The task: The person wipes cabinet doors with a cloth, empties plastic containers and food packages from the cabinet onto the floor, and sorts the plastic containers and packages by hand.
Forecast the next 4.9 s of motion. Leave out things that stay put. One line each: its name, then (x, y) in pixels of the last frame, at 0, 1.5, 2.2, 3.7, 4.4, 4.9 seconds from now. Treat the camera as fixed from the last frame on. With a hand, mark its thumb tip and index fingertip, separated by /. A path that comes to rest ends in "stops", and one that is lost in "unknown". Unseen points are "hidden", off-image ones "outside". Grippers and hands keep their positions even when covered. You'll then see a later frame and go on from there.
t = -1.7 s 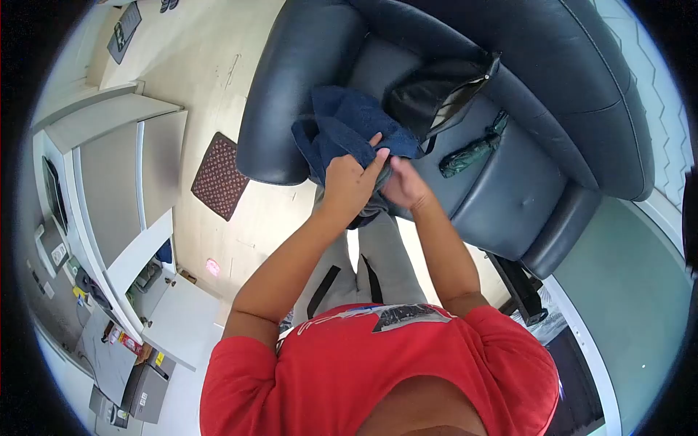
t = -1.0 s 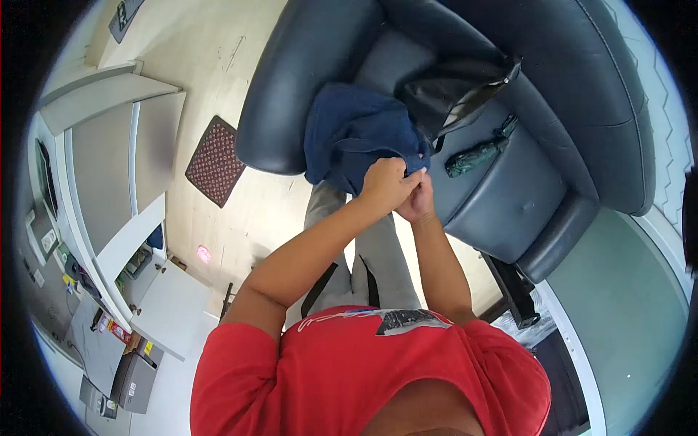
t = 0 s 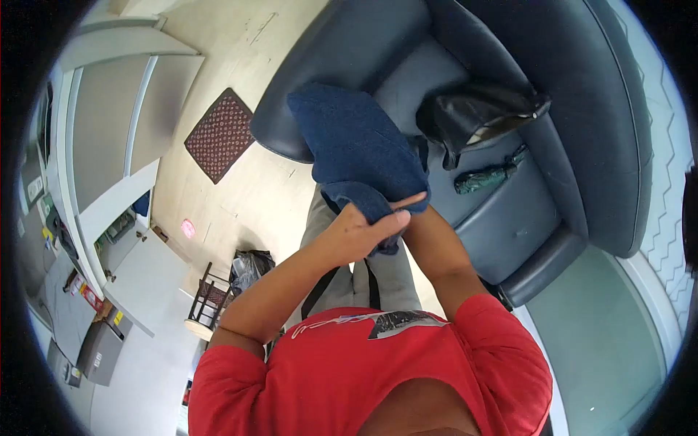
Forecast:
blue denim tote bag: (360, 153) (378, 165) (382, 172) (390, 124) (394, 94) (398, 90)
small brown cardboard box: hidden hidden hidden (401, 123) (391, 112) (397, 107)
left hand: (401, 214)/(411, 196) (390, 249)/(402, 231) (394, 253)/(430, 225) (306, 183)/(307, 137) (370, 111)/(371, 96) (378, 118)/(363, 98)

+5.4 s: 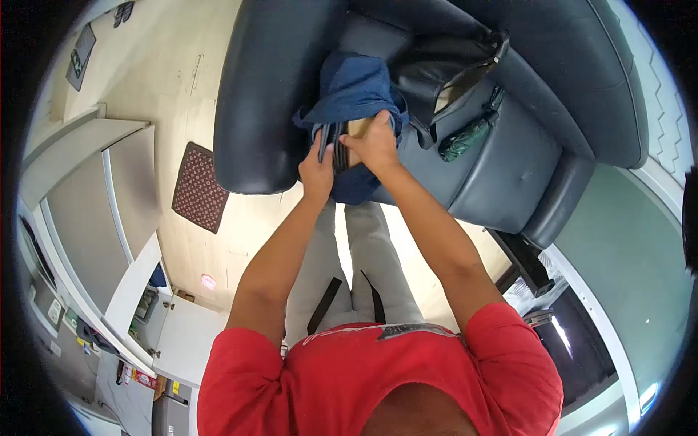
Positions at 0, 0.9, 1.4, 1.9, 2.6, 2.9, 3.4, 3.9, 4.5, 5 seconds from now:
blue denim tote bag: (351, 104) (349, 126) (356, 110) (360, 57) (366, 54) (376, 39) (358, 36) (321, 60) (321, 60) hidden
folded dark green umbrella: (468, 133) (468, 133) (468, 133) (468, 133) (468, 176) (415, 155) (353, 63) hidden hidden hidden
small brown cardboard box: (357, 136) hidden hidden (400, 72) (400, 72) hidden hidden hidden hidden hidden
left hand: (335, 148)/(320, 132) (359, 170)/(384, 167) (370, 50)/(421, 47) (342, 52)/(302, 34) (332, 63)/(338, 36) (321, 44)/(332, 24) (326, 64)/(321, 32) (240, 277)/(215, 251) (251, 358)/(237, 353) (210, 380)/(209, 380)
right hand: (344, 139)/(377, 119) (327, 180)/(336, 156) (357, 124)/(377, 100) (414, 108)/(405, 114) (464, 182)/(474, 162) (422, 156)/(417, 119) (349, 25)/(372, 20) (304, 147)/(307, 111) (217, 328)/(212, 321) (179, 320)/(178, 315)

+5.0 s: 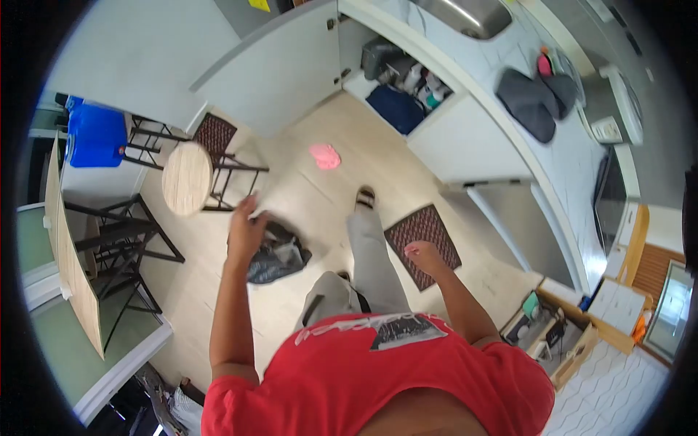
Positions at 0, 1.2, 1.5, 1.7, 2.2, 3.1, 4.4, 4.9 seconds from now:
pink cloth: (324, 156) (309, 71) (221, 87) (233, 76) (235, 94) (328, 91) (331, 105) (337, 15)
wide white cabinet door: (273, 74) (268, 67) (275, 65) (271, 67) (271, 83) (292, 94) (321, 99) (322, 99)
left hand: (266, 213)/(257, 193) (177, 95)/(182, 78) (183, 103)/(185, 84) (182, 105)/(184, 86) (193, 110)/(198, 90) (246, 124)/(226, 117) (350, 149)/(304, 143) (364, 149)/(349, 152)
right hand: (405, 252)/(406, 250) (307, 77)/(312, 63) (221, 101)/(212, 91) (234, 86)/(224, 80) (231, 113)/(230, 94) (325, 85)/(328, 83) (326, 111)/(330, 111) (340, 20)/(347, 20)

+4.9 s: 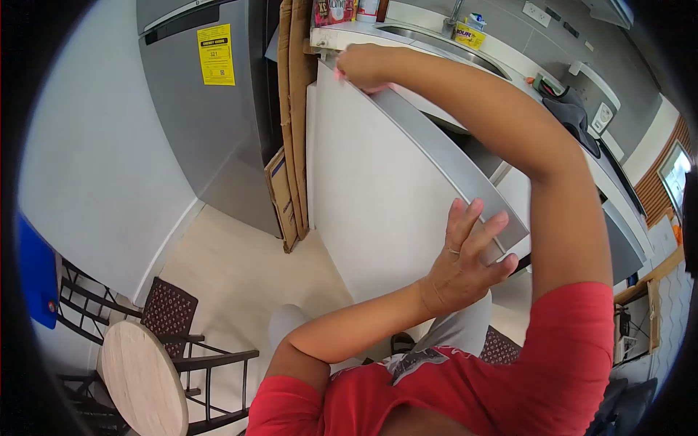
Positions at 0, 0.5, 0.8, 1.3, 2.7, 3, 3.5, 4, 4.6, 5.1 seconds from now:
pink cloth: (342, 74) (350, 160) (324, 99) (370, 139) (337, 85) (337, 88) (319, 92) (321, 93) (318, 96) (337, 98)
wide white cabinet door: (387, 191) (433, 215) (428, 195) (457, 191) (471, 148) (466, 148) (452, 163) (448, 159) (427, 161) (377, 193)
left hand: (495, 256)/(523, 257) (322, 101)/(315, 75) (333, 76)/(320, 57) (395, 118)/(393, 58) (338, 71)/(314, 32) (335, 71)/(329, 32) (315, 74)/(322, 30) (323, 69)/(332, 28) (326, 71)/(328, 29) (342, 89)/(343, 37)
right hand: (354, 76)/(361, 77) (381, 120)/(355, 85) (444, 233)/(430, 179) (462, 238)/(445, 193) (506, 230)/(506, 233) (504, 231)/(506, 232) (504, 240)/(507, 240) (504, 236)/(507, 241) (514, 232)/(508, 240) (525, 235)/(513, 242)

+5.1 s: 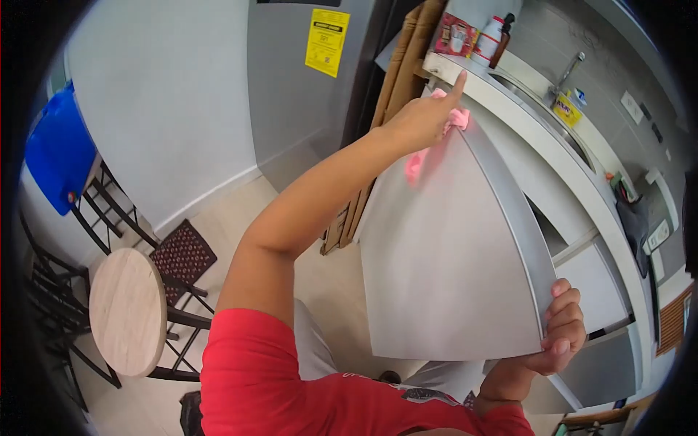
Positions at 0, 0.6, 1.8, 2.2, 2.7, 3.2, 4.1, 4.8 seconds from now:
pink cloth: (436, 133) (461, 155) (564, 313) (480, 261) (575, 343) (570, 276) (557, 259) (571, 308)
wide white cabinet door: (447, 251) (425, 250) (529, 256) (525, 265) (524, 262) (497, 257) (492, 257) (510, 264)
narrow white cabinet door: (594, 286) (594, 286) (594, 286) (594, 286) (594, 286) (594, 286) (594, 286) (564, 337)
left hand: (443, 126)/(462, 74) (473, 182)/(505, 122) (571, 294)/(583, 225) (499, 226)/(480, 173) (558, 293)/(587, 251) (547, 254)/(581, 200) (549, 213)/(576, 169) (559, 248)/(581, 177)
right hand: (562, 345)/(546, 344) (568, 339)/(550, 335) (598, 339)/(598, 300) (562, 327)/(583, 317) (601, 336)/(590, 337) (563, 293)/(578, 272) (555, 243)/(558, 237) (593, 279)/(598, 280)

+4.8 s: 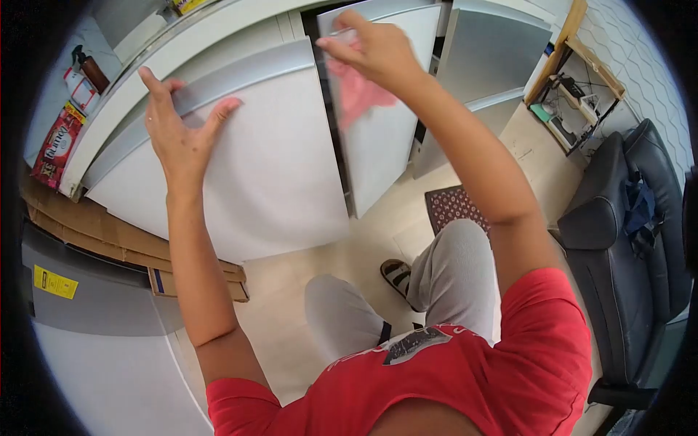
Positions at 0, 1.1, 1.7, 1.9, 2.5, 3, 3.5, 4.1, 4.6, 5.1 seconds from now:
pink cloth: (354, 85) (537, 127) (534, 74) (539, 101) (461, 41) (478, 63) (461, 44) (460, 53) (447, 46) (454, 32)
wide white cabinet door: (251, 163) (238, 140) stops
narrow white cabinet door: (382, 114) (523, 96) (562, 84) (517, 102) (530, 64) (507, 72) (481, 60) (495, 72) (474, 65) (457, 48)
left hand: (238, 101)/(146, 66) (592, 277)/(576, 146) (522, 96)/(510, 49) (519, 100)/(508, 59) (500, 105)/(477, 60) (473, 103)/(426, 66) (451, 102)/(402, 64) (455, 102)/(412, 54) (450, 106)/(416, 54) (454, 102)/(428, 47)
right hand: (326, 43)/(340, 32) (532, 94)/(534, 79) (538, 71)/(532, 65) (538, 70)/(531, 65) (454, 12)/(447, 7) (469, 25)/(465, 21) (450, 10)/(442, 6) (441, 6)/(434, 1) (441, 2)/(438, 0) (443, 8)/(444, 6)

